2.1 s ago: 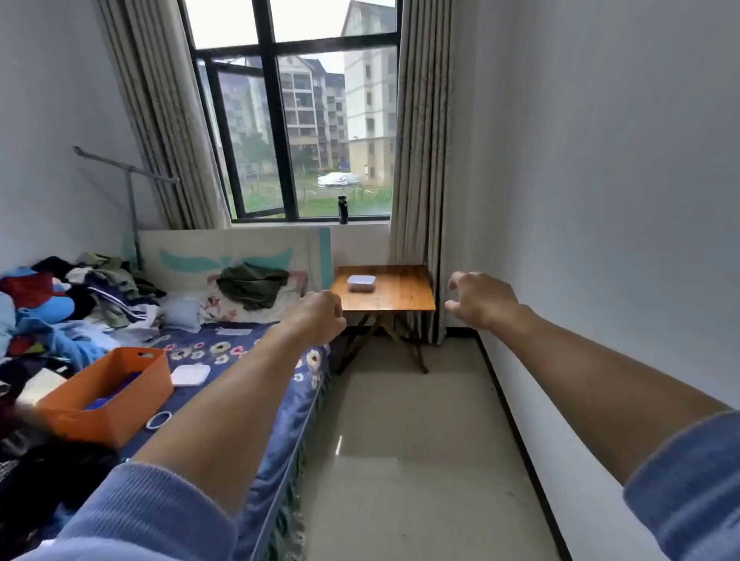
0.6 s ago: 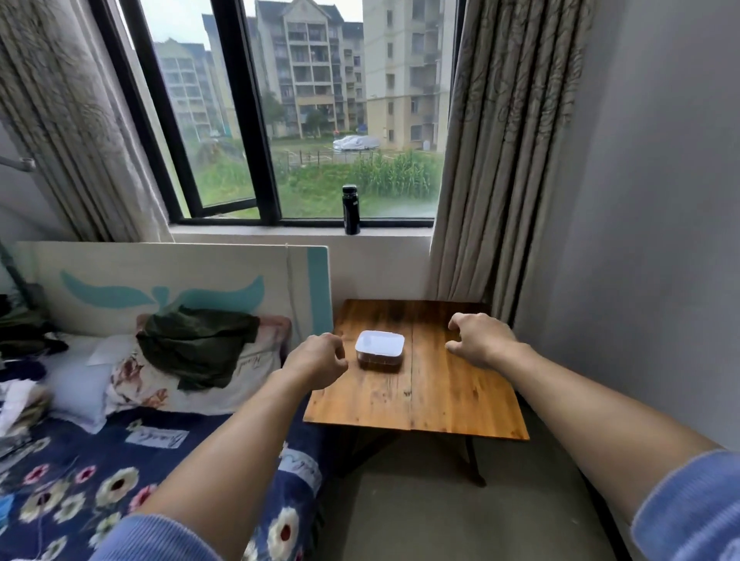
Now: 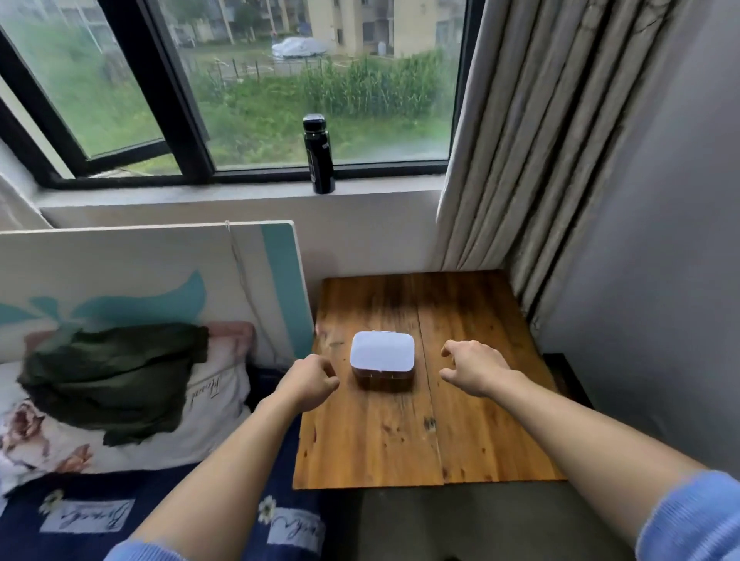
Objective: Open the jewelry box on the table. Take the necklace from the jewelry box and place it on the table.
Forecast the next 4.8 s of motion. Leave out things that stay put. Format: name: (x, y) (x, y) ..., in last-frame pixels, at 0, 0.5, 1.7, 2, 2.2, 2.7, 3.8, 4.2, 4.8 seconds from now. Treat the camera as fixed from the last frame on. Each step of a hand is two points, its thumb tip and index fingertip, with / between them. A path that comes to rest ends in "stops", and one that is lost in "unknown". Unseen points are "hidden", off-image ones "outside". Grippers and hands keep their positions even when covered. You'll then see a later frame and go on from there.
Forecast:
clear plastic jewelry box with white lid: (383, 357) (383, 357) (382, 339) (384, 346) (384, 348) (378, 338) stops
silver necklace with pale oval pendant: hidden hidden (367, 349) (367, 349) (367, 349) (367, 349) (374, 339) (394, 347) (407, 357)
left hand: (337, 379)/(337, 383) (347, 357)/(349, 360) (354, 350)/(354, 353) (352, 357)/(353, 356) (352, 357)/(353, 355) (352, 357)/(352, 357) (336, 354)/(340, 353) (380, 352)/(386, 350) (392, 358)/(398, 357)
right hand: (438, 368)/(442, 354) (410, 358)/(408, 349) (402, 300)/(405, 301) (401, 305)/(405, 303) (401, 310)/(407, 308) (366, 331)/(366, 334) (388, 338)/(389, 334) (403, 352)/(404, 349) (416, 351)/(416, 348)

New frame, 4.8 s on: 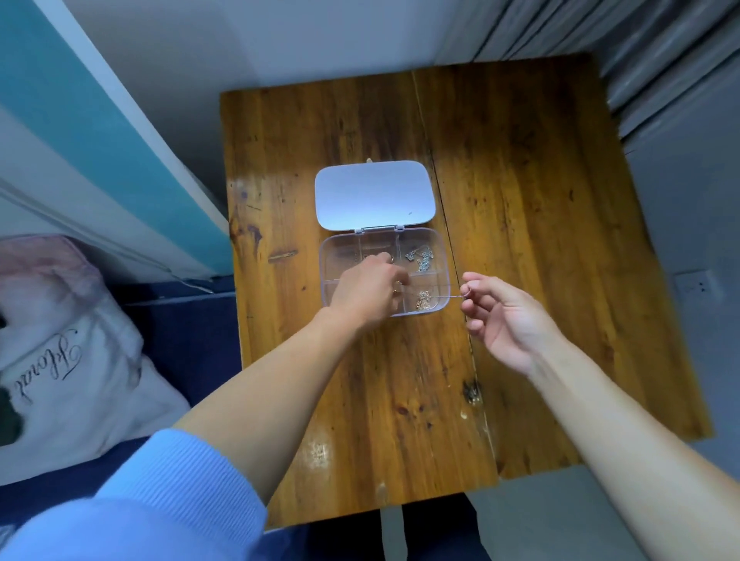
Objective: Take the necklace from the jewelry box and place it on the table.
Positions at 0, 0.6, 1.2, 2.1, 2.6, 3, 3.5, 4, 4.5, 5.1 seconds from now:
silver necklace with pale oval pendant: (439, 297) (418, 279) (322, 387) (323, 395) stops
silver necklace with round gray pendant: (382, 266) (382, 266) (382, 266) (382, 266) (370, 263) (378, 270) (415, 260) (451, 249) (437, 233) (412, 342)
left hand: (401, 287)/(411, 278) (361, 244)/(363, 268) (302, 312)/(303, 311) (299, 279)/(293, 281) (327, 285)/(323, 288) (327, 286)/(322, 289) (370, 254)/(375, 249) (415, 256)/(415, 261) (368, 230)/(371, 244) (358, 357)/(343, 362)
right hand: (463, 288)/(460, 278) (479, 309)/(479, 305) (347, 457)/(345, 464) (392, 347)/(397, 355) (362, 258)/(373, 255) (375, 257)/(378, 266) (460, 262)/(457, 262) (486, 247)/(487, 247) (511, 245)/(518, 248) (481, 334)/(486, 339)

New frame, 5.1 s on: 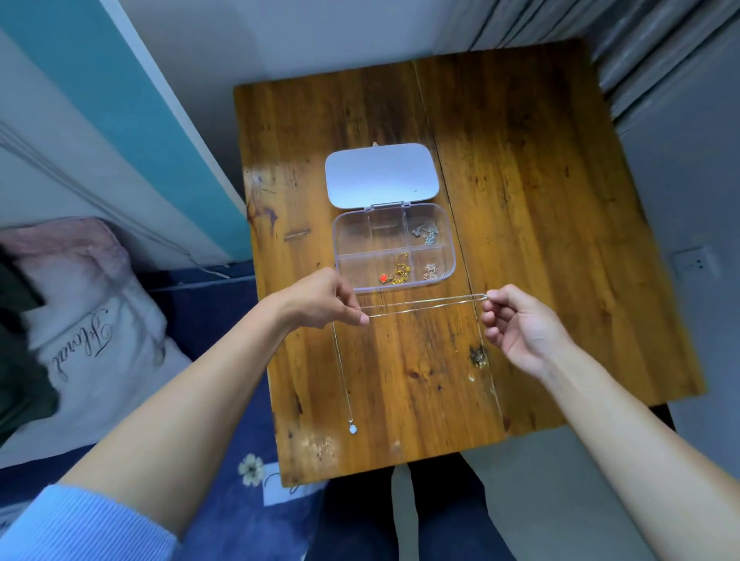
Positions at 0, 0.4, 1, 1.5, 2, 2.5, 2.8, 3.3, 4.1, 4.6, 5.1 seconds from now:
silver necklace with round gray pendant: (422, 304) (383, 347) (376, 373) (382, 365) stops
gold necklace with red pendant: (398, 273) (398, 273) (398, 273) (398, 273) hidden hidden hidden (384, 273) (401, 254) (459, 241) (464, 238)
left hand: (372, 319)/(358, 324) (335, 310)/(330, 316) (362, 293)/(357, 299) (333, 269)/(332, 273) (333, 257)/(334, 255) (335, 258)/(332, 254) (335, 259)/(333, 255) (335, 259)/(332, 255) (335, 252)/(331, 247) (435, 254)/(435, 247) (419, 210)/(416, 230)
right hand: (485, 296)/(490, 299) (453, 391)/(449, 392) (394, 439)/(400, 450) (433, 276)/(433, 279) (382, 272)/(378, 269) (385, 259)/(380, 260) (389, 266)/(385, 269) (384, 270)/(383, 265) (403, 223)/(406, 226) (478, 225)/(476, 227) (496, 257)/(492, 255)

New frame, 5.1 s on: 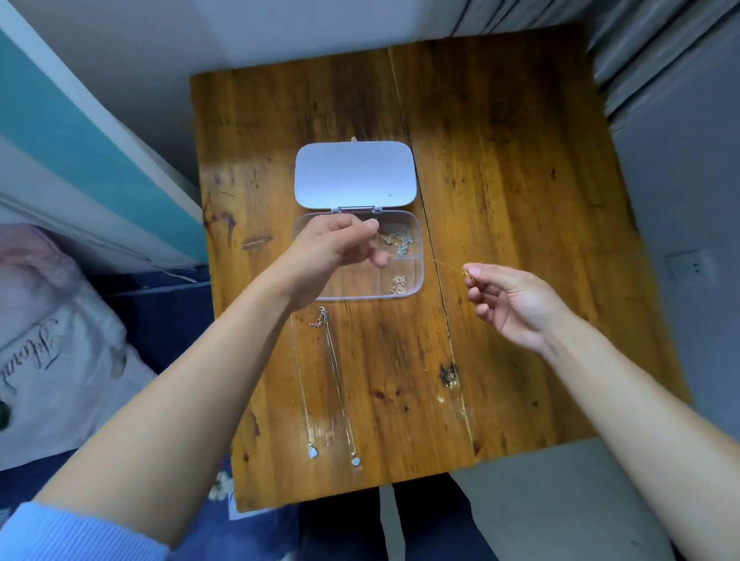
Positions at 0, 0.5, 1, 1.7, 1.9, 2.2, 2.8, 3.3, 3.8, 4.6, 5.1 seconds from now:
gold necklace with red pendant: (425, 257) (389, 347) (379, 387) stops
rose gold necklace with white flower pendant: (399, 285) (399, 285) (399, 285) (399, 285) (399, 285) (400, 272) (403, 248) (459, 253) (464, 263) (427, 373) (428, 375)
left hand: (376, 225)/(371, 248) (340, 295)/(341, 308) (364, 306)/(364, 306) (333, 297)/(324, 285) (311, 285)/(306, 274) (321, 286)/(319, 280) (348, 287)/(340, 282) (441, 255)/(442, 244) (405, 231)/(401, 255) (411, 305)/(401, 307) (411, 304)/(395, 298)
right hand: (465, 273)/(461, 271) (434, 399)/(440, 401) (392, 451)/(407, 460) (416, 320)/(420, 323) (385, 266)/(378, 265) (384, 272)/(377, 266) (430, 229)/(420, 228) (491, 254)/(482, 246) (512, 293)/(507, 285) (438, 438)/(447, 442) (442, 429)/(453, 438)

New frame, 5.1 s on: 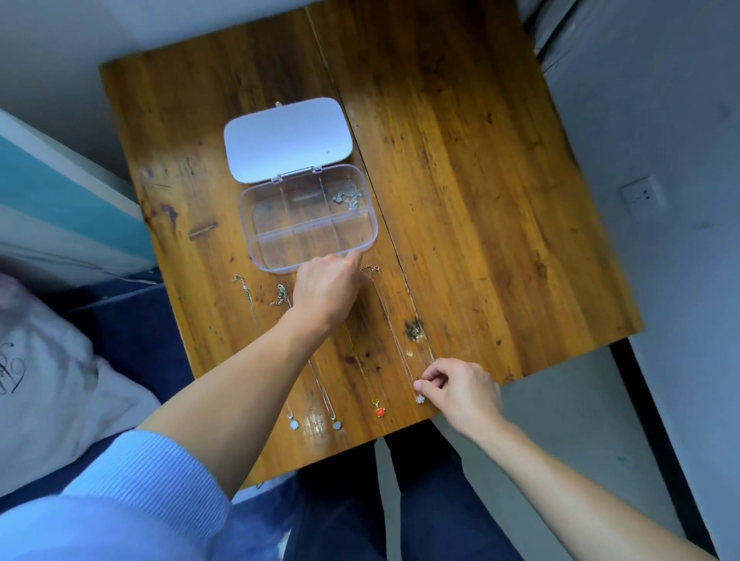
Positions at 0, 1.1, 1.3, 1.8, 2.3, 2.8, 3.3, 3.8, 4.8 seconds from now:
silver necklace with small crystal pendant: (348, 200) hidden hidden (337, 204) (335, 195) (407, 196) (428, 194) (439, 216) (431, 313)
left hand: (366, 267)/(350, 264) (287, 261)/(281, 270) (287, 260)/(282, 270) (285, 258)/(280, 263) (283, 240)/(284, 241) (394, 209)/(400, 192) (409, 216)/(405, 216) (375, 190)/(381, 209) (394, 243)/(398, 247)
right hand: (413, 380)/(424, 387) (340, 185)/(334, 190) (339, 189)/(334, 189) (335, 195)/(335, 188) (355, 165)/(353, 172) (429, 200)/(424, 193) (456, 178)/(455, 165) (497, 248)/(492, 242) (439, 370)/(455, 372)

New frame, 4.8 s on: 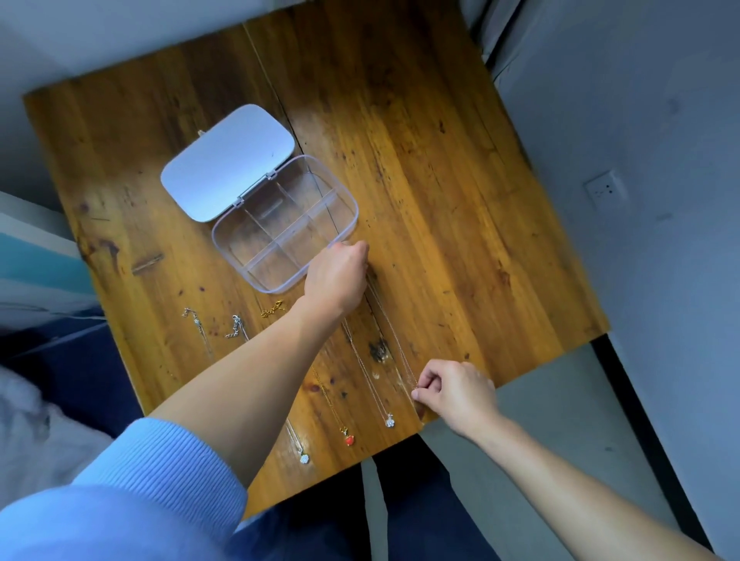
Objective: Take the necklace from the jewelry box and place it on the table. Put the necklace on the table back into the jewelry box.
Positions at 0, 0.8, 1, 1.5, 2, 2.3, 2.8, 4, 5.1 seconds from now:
clear plastic jewelry box with white lid: (280, 216) (277, 216) (259, 212) (251, 213) stops
silver necklace with pale oval pendant: (205, 338) (205, 338) (205, 338) (205, 338) (167, 422) (111, 417) (30, 290) (59, 194) (166, 230)
silver necklace with round gray pendant: (290, 430) (290, 430) (290, 430) (290, 430) (290, 430) (290, 430) (290, 430) (245, 397) hidden
silver necklace with small crystal pendant: (391, 335) (349, 324) stops
left hand: (352, 262)/(356, 266) (217, 261)/(214, 257) (184, 244)/(188, 240) (144, 366)/(128, 349) (155, 375)/(120, 353) (153, 377)/(122, 356) (245, 330)/(225, 331) (220, 336)/(210, 340) (200, 336)/(179, 357)
right hand: (407, 390)/(423, 392) (335, 208)/(337, 197) (323, 218)/(323, 207) (238, 336)/(248, 334) (192, 319)/(209, 311) (186, 308)/(193, 319) (120, 172)/(122, 181) (96, 109)/(105, 117) (307, 182)/(312, 157)

